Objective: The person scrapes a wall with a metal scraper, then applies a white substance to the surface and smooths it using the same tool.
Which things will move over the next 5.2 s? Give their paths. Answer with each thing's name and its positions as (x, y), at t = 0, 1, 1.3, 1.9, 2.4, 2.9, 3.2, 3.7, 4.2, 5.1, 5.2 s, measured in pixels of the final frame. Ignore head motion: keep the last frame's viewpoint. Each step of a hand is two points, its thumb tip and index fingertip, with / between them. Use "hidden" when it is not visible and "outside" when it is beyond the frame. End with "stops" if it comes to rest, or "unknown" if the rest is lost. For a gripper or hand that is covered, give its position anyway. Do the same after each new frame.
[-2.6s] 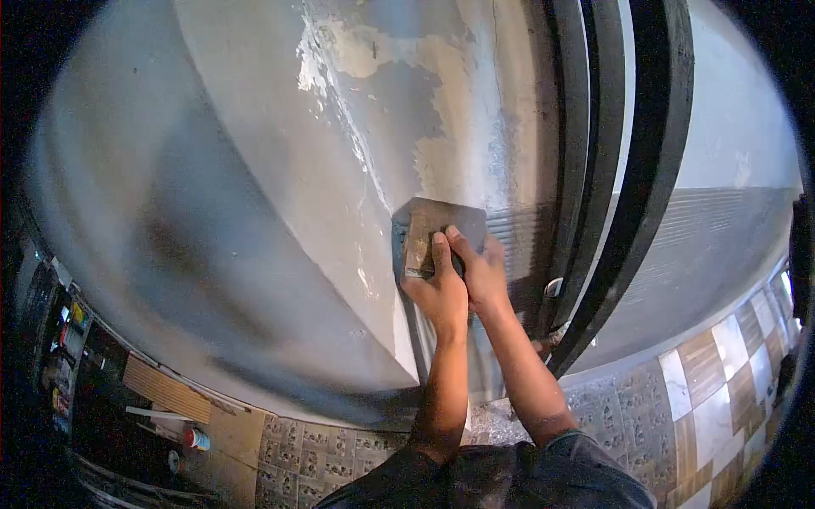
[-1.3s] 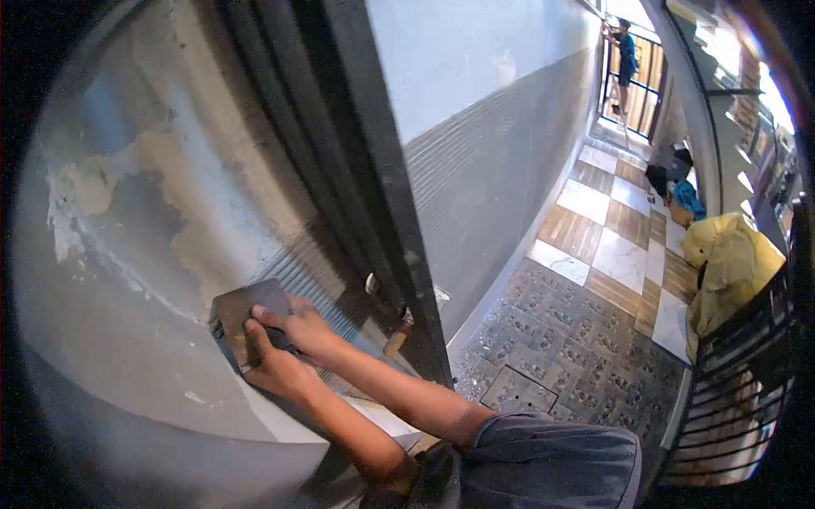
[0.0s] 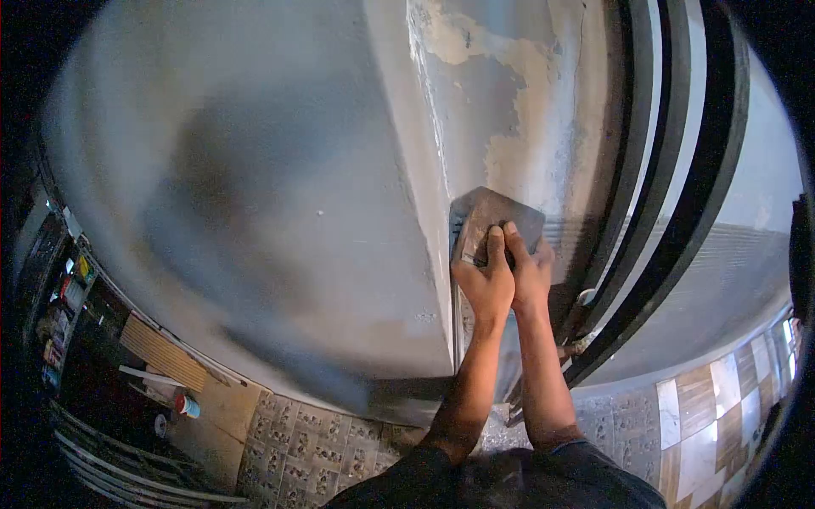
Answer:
flat rectangular metal scraper: (500, 228) (508, 226) (504, 222) (504, 229) (500, 223) (508, 229) (502, 235) (502, 242) (499, 249) (507, 241) (501, 227)
left hand: (499, 231)/(489, 221) (505, 231)/(497, 225) (495, 223)/(488, 221) (496, 227)/(489, 220) (494, 224)/(492, 220) (504, 228)/(501, 224) (499, 236)/(494, 230) (499, 243)/(490, 231) (496, 249)/(489, 238) (507, 241)/(498, 232) (500, 231)/(491, 225)

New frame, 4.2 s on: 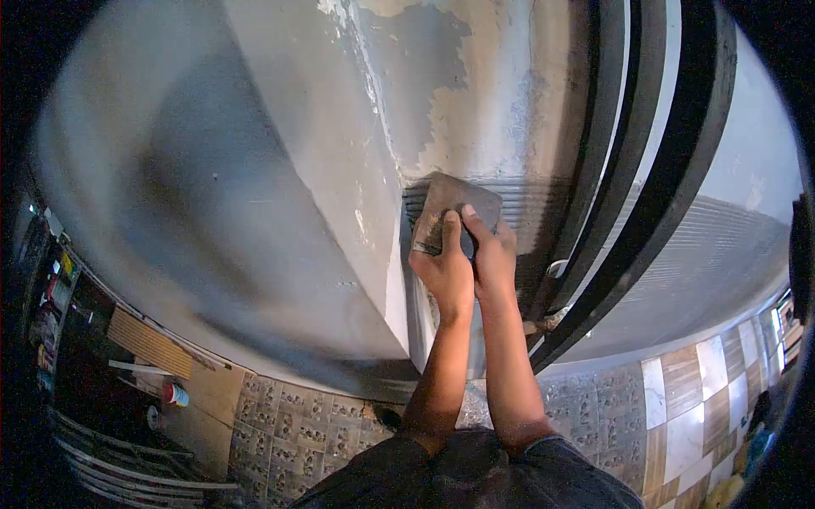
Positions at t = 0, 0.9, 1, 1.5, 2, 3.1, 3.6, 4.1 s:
flat rectangular metal scraper: (456, 214) (463, 204) (456, 189) (453, 187) (461, 190) (453, 188) (452, 188) (445, 171)
left hand: (450, 213)/(443, 201) (461, 203)/(453, 194) (452, 192)/(444, 187) (445, 188)/(445, 186) (456, 188)/(449, 181) (452, 190)/(444, 185) (450, 188)/(442, 182) (441, 176)/(436, 170)
right hand: (471, 209)/(468, 205) (473, 196)/(476, 195) (466, 187)/(471, 186) (465, 185)/(466, 187) (475, 182)/(473, 187) (465, 188)/(464, 189) (466, 186)/(462, 188) (457, 173)/(454, 176)

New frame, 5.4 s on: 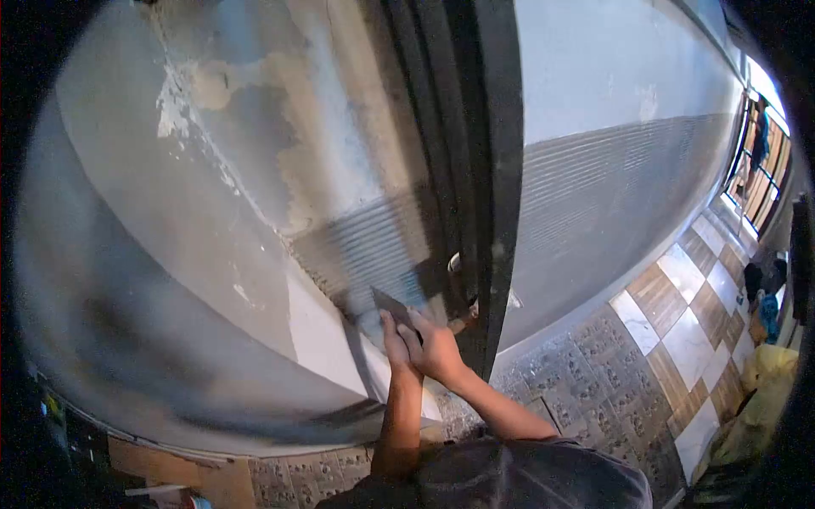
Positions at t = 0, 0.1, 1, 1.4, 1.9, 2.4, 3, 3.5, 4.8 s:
flat rectangular metal scraper: (395, 312) (392, 312) (392, 303) (391, 303) (405, 311) (403, 309) (422, 291) (473, 292) (478, 292)
wooden-handled putty knife: (469, 316) (469, 316) (469, 316) (469, 316) (469, 316) (468, 320) (431, 354) (409, 379) (392, 343)
left hand: (376, 314)/(403, 308) (374, 315)/(401, 309) (368, 324)/(381, 312) (373, 319)/(373, 306) (402, 321)/(397, 313) (394, 326)/(387, 311) (408, 316)/(405, 309) (461, 306)/(457, 305) (399, 324)/(388, 302)
right hand: (406, 330)/(410, 316) (400, 330)/(405, 314) (385, 331)/(387, 321) (435, 329)/(425, 332) (442, 327)/(434, 328) (441, 335)/(428, 347) (405, 393)/(404, 388) (414, 418)/(409, 404) (402, 353)/(393, 334)

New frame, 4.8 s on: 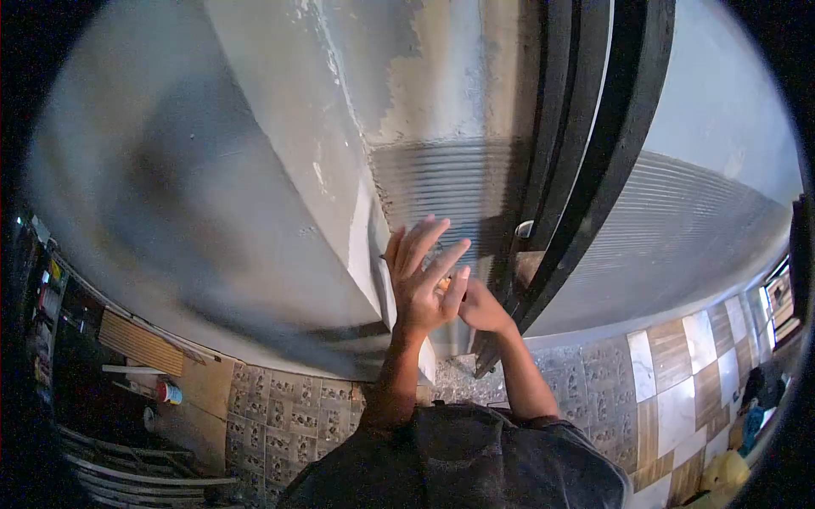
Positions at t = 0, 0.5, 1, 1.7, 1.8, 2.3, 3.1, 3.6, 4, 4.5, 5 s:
wooden-handled putty knife: (442, 285) (457, 280) (533, 307) (563, 343) (552, 333) (480, 308) (488, 295) (505, 300) (514, 296) (477, 303) (457, 329)
left hand: (463, 266)/(461, 240) (470, 261)/(473, 237) (495, 279)/(496, 260) (532, 326)/(534, 307) (526, 318)/(525, 298) (433, 282)/(444, 274) (437, 268)/(441, 248) (450, 278)/(447, 257) (462, 277)/(457, 252) (446, 293)/(444, 270) (444, 310)/(449, 287)
right hand: (443, 300)/(440, 278) (462, 298)/(456, 272) (514, 339)/(504, 309) (524, 365)/(524, 332) (513, 358)/(514, 324) (458, 339)/(450, 293) (460, 323)/(446, 289) (468, 330)/(454, 295) (478, 326)/(459, 296) (454, 333)/(448, 303) (436, 350)/(446, 320)

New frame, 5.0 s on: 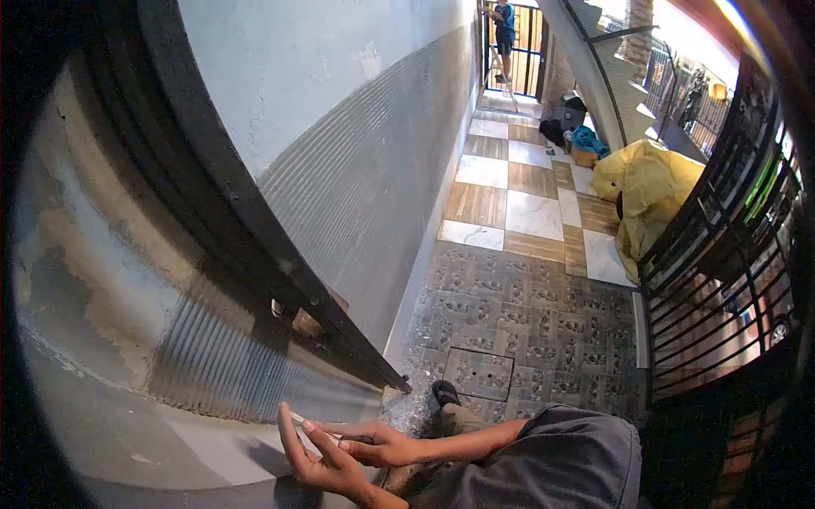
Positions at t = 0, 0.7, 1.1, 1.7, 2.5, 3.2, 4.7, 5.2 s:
wooden-handled putty knife: (318, 431) (304, 428) (300, 417) (297, 416) (295, 407) (285, 395) (200, 332) (144, 283)
left hand: (302, 426)/(285, 409) (303, 419)/(263, 399) (305, 414)/(268, 394) (299, 413)/(265, 395) (294, 397)/(259, 383) (287, 378)/(251, 371) (230, 352)/(202, 340) (160, 290)/(138, 279)
right hand: (343, 444)/(319, 421) (333, 443)/(307, 416) (327, 434)/(305, 414) (320, 432)/(301, 409) (322, 430)/(302, 402) (315, 415)/(297, 392) (228, 345)/(220, 356) (165, 306)/(159, 311)

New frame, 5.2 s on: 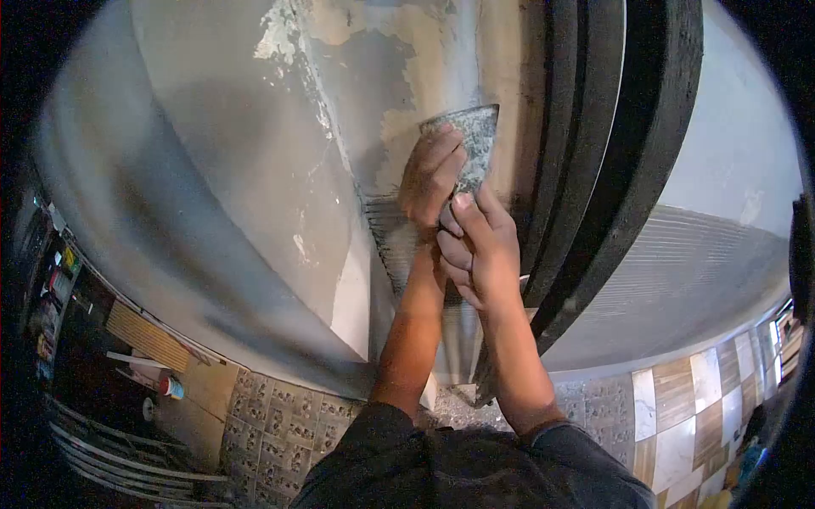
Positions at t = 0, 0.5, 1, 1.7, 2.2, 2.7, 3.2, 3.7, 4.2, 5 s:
wooden-handled putty knife: (466, 159) (448, 138) (448, 142) (452, 142) (455, 162) (448, 154) (451, 149) (448, 147) (444, 148) (425, 204)
left hand: (473, 182)/(464, 150) (450, 144)/(447, 121) (452, 152)/(445, 128) (455, 150)/(466, 120) (455, 174)/(463, 136) (453, 173)/(450, 128) (452, 146)/(454, 127) (450, 141)/(450, 122) (439, 133)/(441, 121) (428, 245)/(422, 200)
right hand: (462, 195)/(452, 188) (459, 178)/(456, 191) (455, 183)/(448, 181) (459, 184)/(452, 173) (463, 203)/(455, 193) (455, 189)/(445, 173) (450, 182)/(445, 187) (450, 182)/(449, 197) (445, 180)/(444, 191) (439, 240)/(430, 232)

